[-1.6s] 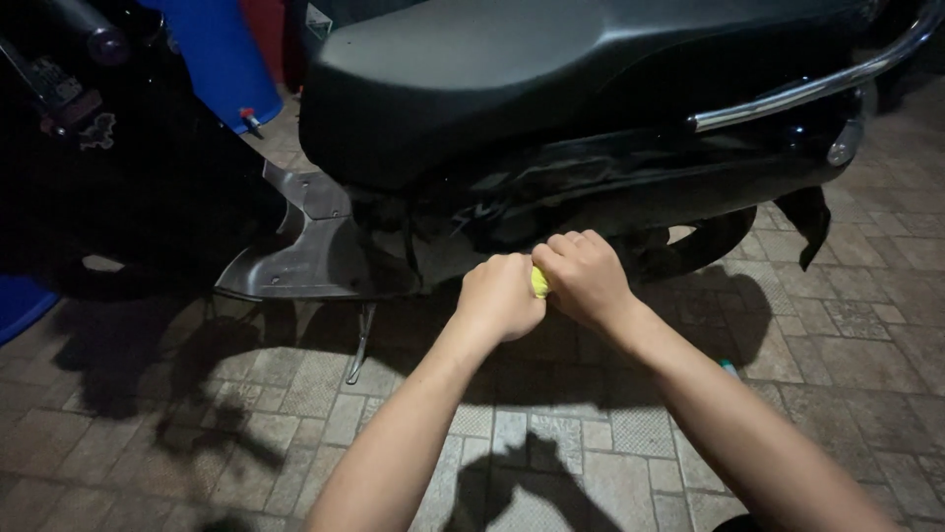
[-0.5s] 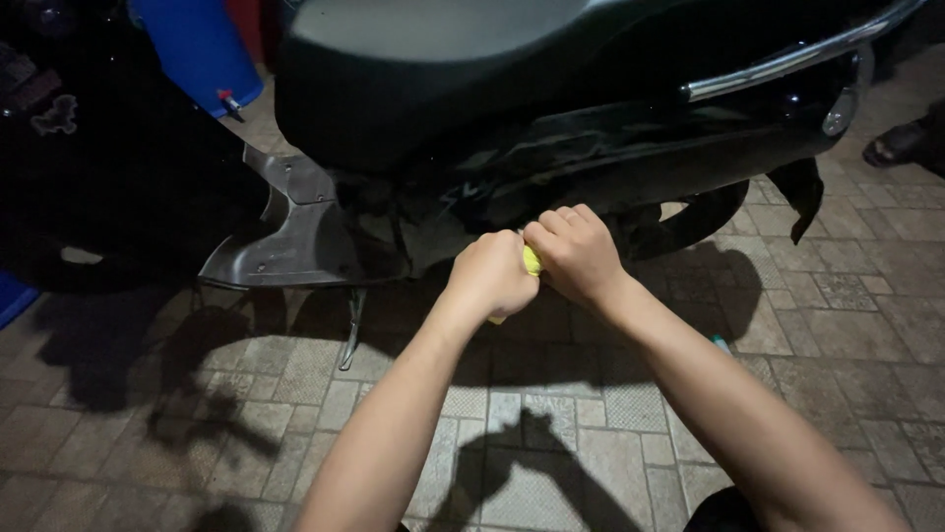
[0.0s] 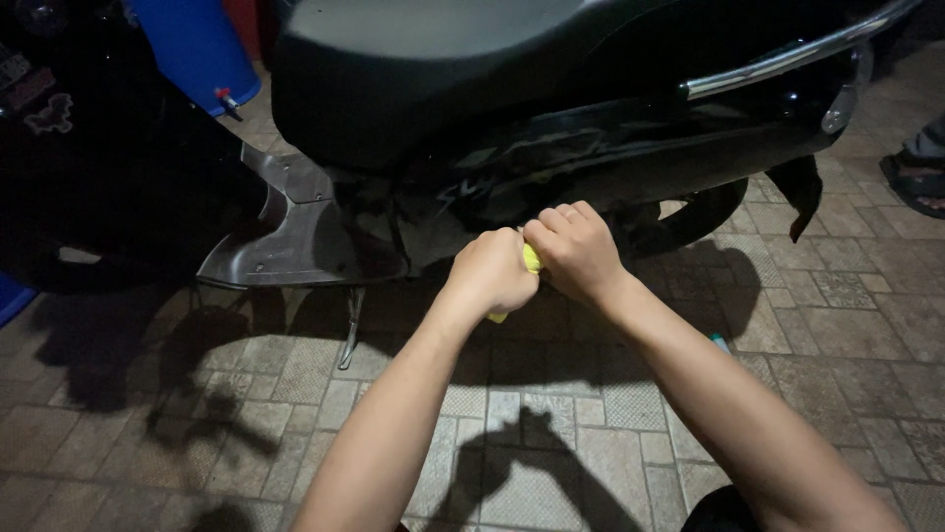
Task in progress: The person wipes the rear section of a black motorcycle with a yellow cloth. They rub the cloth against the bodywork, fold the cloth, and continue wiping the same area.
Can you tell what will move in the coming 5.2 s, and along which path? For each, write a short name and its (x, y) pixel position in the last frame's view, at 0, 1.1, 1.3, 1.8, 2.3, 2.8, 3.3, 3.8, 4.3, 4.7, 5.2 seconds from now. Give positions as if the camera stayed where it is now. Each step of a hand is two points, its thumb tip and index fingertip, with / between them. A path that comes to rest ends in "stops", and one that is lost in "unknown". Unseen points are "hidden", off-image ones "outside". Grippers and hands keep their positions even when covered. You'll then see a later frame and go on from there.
yellow cloth: (530, 260) (540, 214) (539, 243) (538, 260) (521, 258) (519, 262) (518, 257) (528, 250) (499, 273) (514, 251) (487, 292)
left hand: (530, 273)/(521, 267) (523, 234)/(558, 221) (531, 233)/(552, 218) (504, 247)/(510, 248) (500, 279)/(500, 257) (506, 281)/(501, 268) (510, 280)/(504, 270) (508, 271)/(508, 238) (514, 269)/(497, 234) (484, 230)/(503, 217) (477, 204)/(497, 215)
right hand: (532, 237)/(541, 240) (540, 250)/(544, 243) (537, 298)/(539, 284) (535, 292)/(527, 274) (534, 265)/(527, 237) (535, 257)/(533, 244) (533, 255)/(535, 242) (547, 248)/(550, 236) (529, 239)/(533, 240) (527, 290)/(523, 231) (518, 251)/(518, 247)

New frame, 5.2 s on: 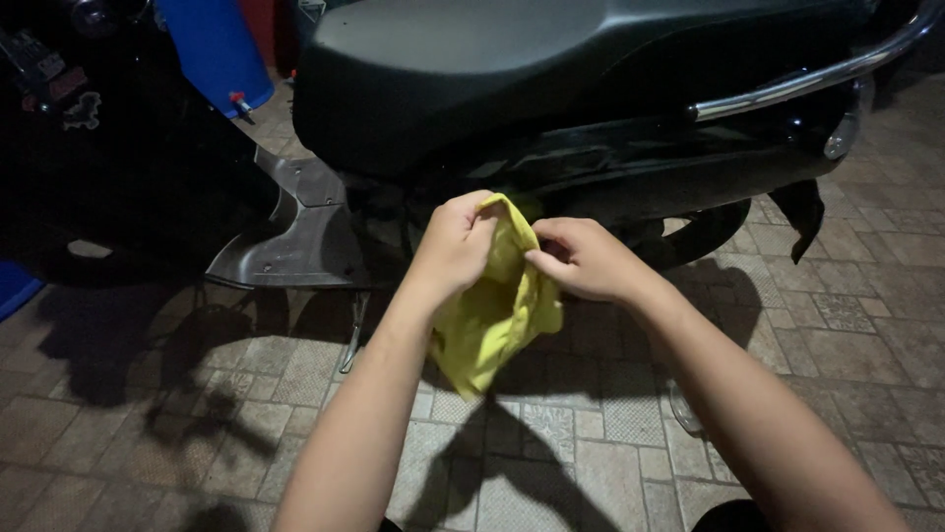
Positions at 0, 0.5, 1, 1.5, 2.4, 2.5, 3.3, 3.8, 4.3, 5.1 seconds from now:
yellow cloth: (496, 296) (496, 269) (519, 273) (529, 238) (532, 205) (535, 203) (575, 207) (570, 204) (539, 203) (509, 225)
left hand: (490, 209)/(509, 221) (445, 177)/(468, 168) (400, 182)/(418, 187) (412, 208)/(403, 210) (467, 188)/(433, 149) (494, 198)/(472, 148) (525, 189)/(509, 152) (521, 195)/(499, 158) (499, 202)/(497, 157) (504, 221)/(492, 185)
right hand: (528, 256)/(528, 252) (564, 270)/(550, 247) (598, 233)/(597, 209) (657, 185)/(655, 161) (567, 188)/(567, 154) (571, 194)/(558, 148) (687, 188)/(702, 165) (640, 149)/(645, 144) (551, 202)/(562, 150) (518, 235)/(516, 178)

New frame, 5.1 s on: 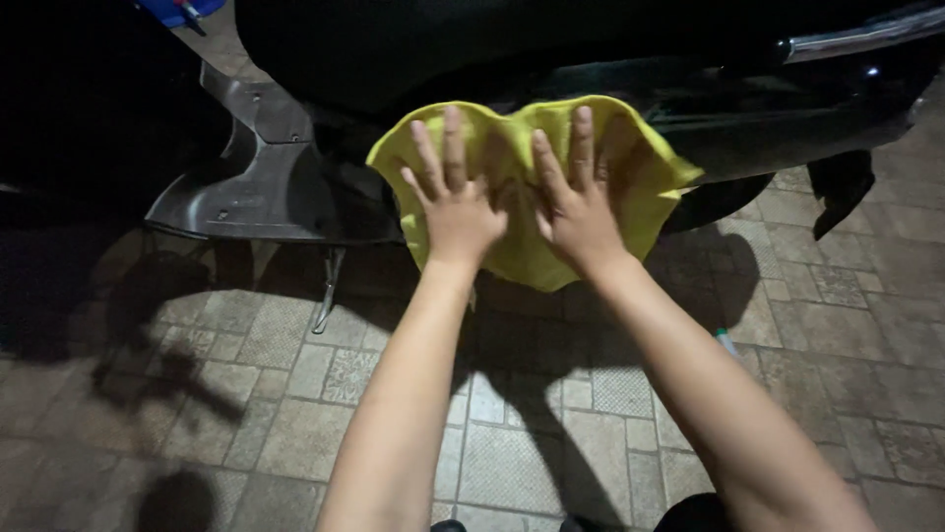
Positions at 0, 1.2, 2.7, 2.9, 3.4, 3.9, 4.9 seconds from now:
yellow cloth: (520, 192) (559, 199) (541, 200) (516, 203) (534, 186) (558, 187) (514, 186)
left hand: (513, 186)/(503, 140) (532, 212)/(535, 145) (520, 204)/(526, 147) (486, 200)/(486, 139) (528, 159)/(492, 94) (547, 184)/(544, 126) (499, 165)/(474, 101)
right hand: (528, 204)/(534, 133) (565, 192)/(589, 134) (553, 192)/(584, 138) (525, 192)/(544, 133) (530, 166)/(559, 97) (565, 186)/(604, 126) (517, 174)/(537, 101)

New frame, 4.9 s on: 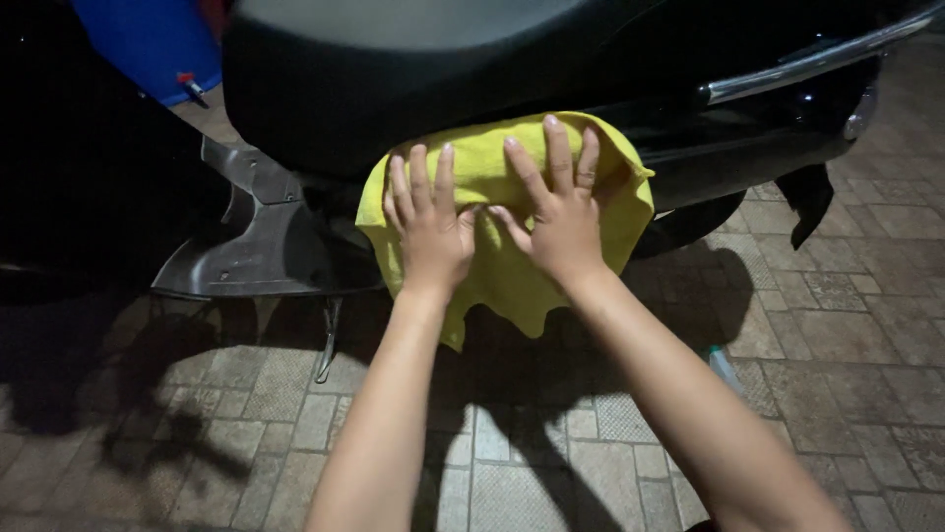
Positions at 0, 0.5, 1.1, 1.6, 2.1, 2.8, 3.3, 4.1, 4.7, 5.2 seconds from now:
yellow cloth: (495, 222) (553, 215) (519, 235) (515, 234) (548, 224) (617, 211) (655, 205) (694, 208) (690, 215) (682, 208)
left hand: (479, 203)/(449, 149) (539, 210)/(530, 153) (498, 235)/(489, 183) (492, 237)/(493, 178) (541, 219)/(527, 161) (607, 201)/(599, 140) (654, 199)/(656, 143) (708, 194)/(730, 154) (718, 196)/(749, 152) (701, 196)/(696, 150)
right hand: (497, 210)/(506, 145) (557, 209)/(590, 151) (530, 231)/(547, 172) (518, 226)/(534, 174) (551, 211)/(569, 158) (616, 189)/(636, 136) (666, 184)/(699, 132) (710, 163)/(754, 114) (696, 194)/(764, 152) (707, 181)/(740, 130)

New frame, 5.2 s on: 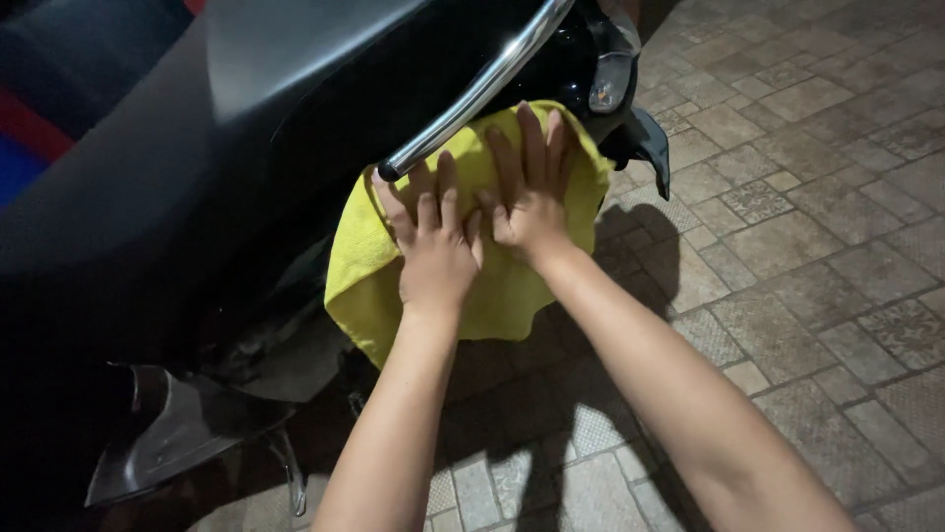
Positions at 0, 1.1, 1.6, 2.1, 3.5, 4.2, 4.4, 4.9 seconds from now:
yellow cloth: (472, 229) (500, 221) (437, 255) (347, 284) (369, 279) (333, 295) (340, 285) (392, 261)
left hand: (485, 209)/(456, 169) (514, 202)/(522, 155) (444, 243)/(432, 194) (370, 274)/(318, 231) (386, 265)/(340, 227) (329, 286)/(261, 247) (337, 277)/(265, 235) (395, 246)/(343, 202)
right hand: (479, 195)/(489, 130) (512, 174)/(538, 115) (448, 228)/(480, 166) (352, 264)/(353, 198) (375, 260)/(381, 196) (315, 279)/(296, 223) (318, 272)/(297, 218) (391, 243)/(387, 181)

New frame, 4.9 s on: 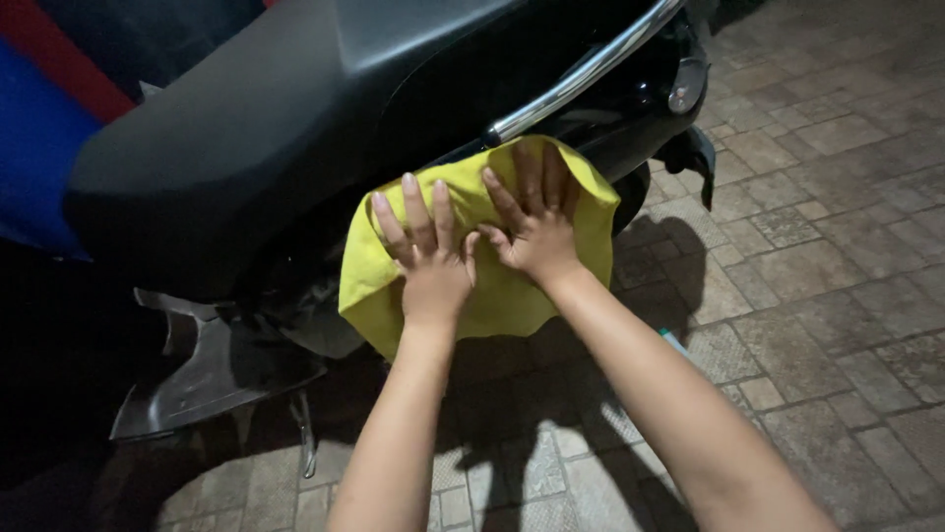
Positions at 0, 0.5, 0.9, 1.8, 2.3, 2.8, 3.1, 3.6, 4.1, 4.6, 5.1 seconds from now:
yellow cloth: (475, 244) (452, 268) (389, 291) (421, 255) (389, 280) (387, 271) (407, 259) (405, 278) (374, 295) (347, 300) (357, 317)
left hand: (479, 231)/(443, 185) (457, 258)/(430, 220) (383, 283)/(347, 249) (417, 245)/(377, 200) (376, 266)/(348, 230) (376, 250)/(317, 216) (406, 241)/(350, 208) (401, 268)/(370, 234) (351, 293)/(321, 256) (315, 297)/(269, 264) (343, 301)/(283, 294)
right hand: (475, 228)/(481, 171) (456, 258)/(467, 203) (394, 277)/(385, 230) (431, 234)/(423, 182) (392, 261)/(386, 206) (373, 251)/(354, 200) (407, 237)/(394, 186) (417, 258)/(415, 208) (380, 271)/(365, 231) (325, 279)/(293, 236) (350, 309)/(320, 271)

